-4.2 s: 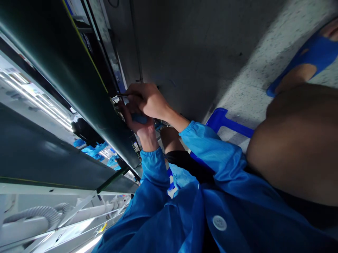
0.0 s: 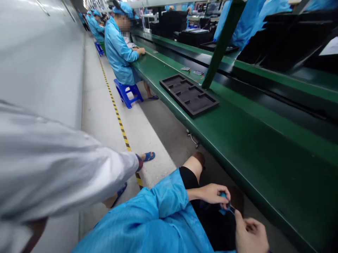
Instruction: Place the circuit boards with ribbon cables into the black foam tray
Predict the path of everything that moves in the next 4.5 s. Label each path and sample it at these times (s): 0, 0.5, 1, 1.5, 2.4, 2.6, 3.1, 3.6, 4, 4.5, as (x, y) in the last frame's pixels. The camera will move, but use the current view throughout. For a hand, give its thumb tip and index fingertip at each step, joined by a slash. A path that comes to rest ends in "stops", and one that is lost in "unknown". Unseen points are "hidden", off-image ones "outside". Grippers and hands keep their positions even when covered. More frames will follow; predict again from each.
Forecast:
circuit board with orange ribbon cable: hidden hidden hidden hidden hidden hidden hidden hidden (216, 75) (226, 90)
left hand: (231, 206)/(229, 200) (257, 213)/(251, 207) (266, 232)/(266, 228) (238, 221)/(241, 220) (256, 210)/(251, 207) (262, 205)/(253, 203) (291, 249)/(279, 238) (258, 113)/(258, 114) (217, 84)/(214, 80) (243, 75)/(241, 79)
right hand: (233, 206)/(241, 216) (232, 224)/(233, 228) (261, 231)/(259, 230) (243, 218)/(241, 222) (240, 205)/(233, 201) (250, 195)/(242, 191) (317, 188)/(308, 185) (293, 186)/(286, 186) (298, 184)/(291, 184) (303, 175)/(293, 176)

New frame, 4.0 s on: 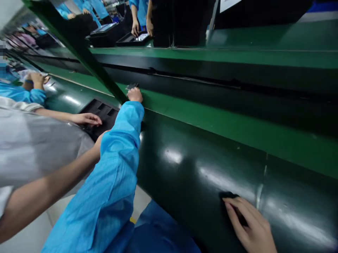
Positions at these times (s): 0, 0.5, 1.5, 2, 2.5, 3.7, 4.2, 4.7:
circuit board with orange ribbon cable: (133, 86) (141, 106) (184, 200) (179, 206) (155, 208) (150, 214) (148, 207) (147, 210)
left hand: (138, 95)/(136, 91) (150, 80)/(151, 84) (147, 170)/(159, 187) (181, 219)/(179, 191) (151, 202)/(147, 194) (155, 212)/(158, 199) (152, 201)/(155, 191) (148, 204)/(148, 189)
right hand: (229, 206)/(226, 204) (231, 189)/(226, 189) (193, 205)/(194, 181) (174, 212)/(180, 187) (174, 215)/(175, 207) (144, 215)/(156, 204) (141, 211)/(154, 193) (148, 212)/(156, 199)

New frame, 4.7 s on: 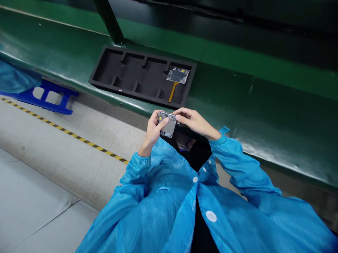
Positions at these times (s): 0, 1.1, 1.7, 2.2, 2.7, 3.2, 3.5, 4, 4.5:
circuit board with orange ribbon cable: (167, 124) (152, 127) (150, 121) (128, 100) (149, 71) (153, 70) (154, 68) (159, 61) (165, 66)
left hand: (169, 118)/(163, 115) (152, 121)/(149, 121) (150, 113)/(147, 114) (131, 91)/(127, 91) (153, 76)/(155, 71) (158, 73)/(159, 70) (158, 71)/(158, 67) (165, 67)/(163, 61) (174, 63)/(172, 58)
right hand: (172, 118)/(172, 119) (180, 86)/(181, 78) (180, 83)/(182, 77) (181, 86)/(182, 77) (181, 85)/(182, 75) (180, 84)/(180, 75) (180, 84)/(180, 75) (164, 68)/(169, 62) (167, 70)/(177, 71)

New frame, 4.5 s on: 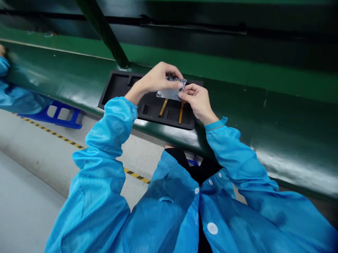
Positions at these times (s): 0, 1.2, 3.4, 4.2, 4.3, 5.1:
black foam tray: (151, 100) (163, 105) (220, 126) stops
circuit board with orange ribbon cable: (171, 89) (172, 93) (219, 111) (217, 109) stops
left hand: (180, 86)/(178, 81) (176, 98)/(170, 91) (215, 122)/(220, 118) (211, 146)/(208, 140) (209, 148)/(207, 140) (205, 146)/(207, 138)
right hand: (174, 93)/(184, 92) (197, 134)/(201, 132) (290, 144)/(287, 137) (243, 149)/(238, 144) (241, 146)/(236, 143) (227, 114)/(225, 113)

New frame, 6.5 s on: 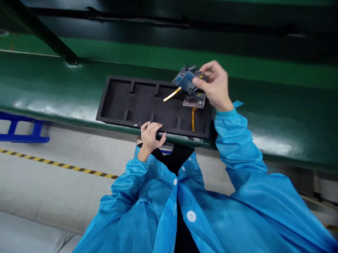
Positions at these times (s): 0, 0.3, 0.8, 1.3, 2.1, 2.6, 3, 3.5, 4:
circuit board with orange ribbon cable: (189, 79) (220, 71) (200, 118) (191, 118) stops
left hand: (163, 132)/(161, 125) (163, 132)/(162, 126) (166, 134)/(164, 126) (172, 134)/(171, 126) (172, 133)/(171, 126) (172, 134)/(171, 126) (183, 137)/(188, 124) (182, 136)/(187, 126) (188, 135)/(197, 128)
right hand: (190, 82)/(198, 75) (224, 74)/(233, 70) (202, 115)/(204, 104) (191, 117)/(193, 113) (194, 109)/(193, 110) (204, 95)/(202, 95) (197, 107)/(196, 107) (202, 95)/(203, 92) (198, 96)/(204, 90)

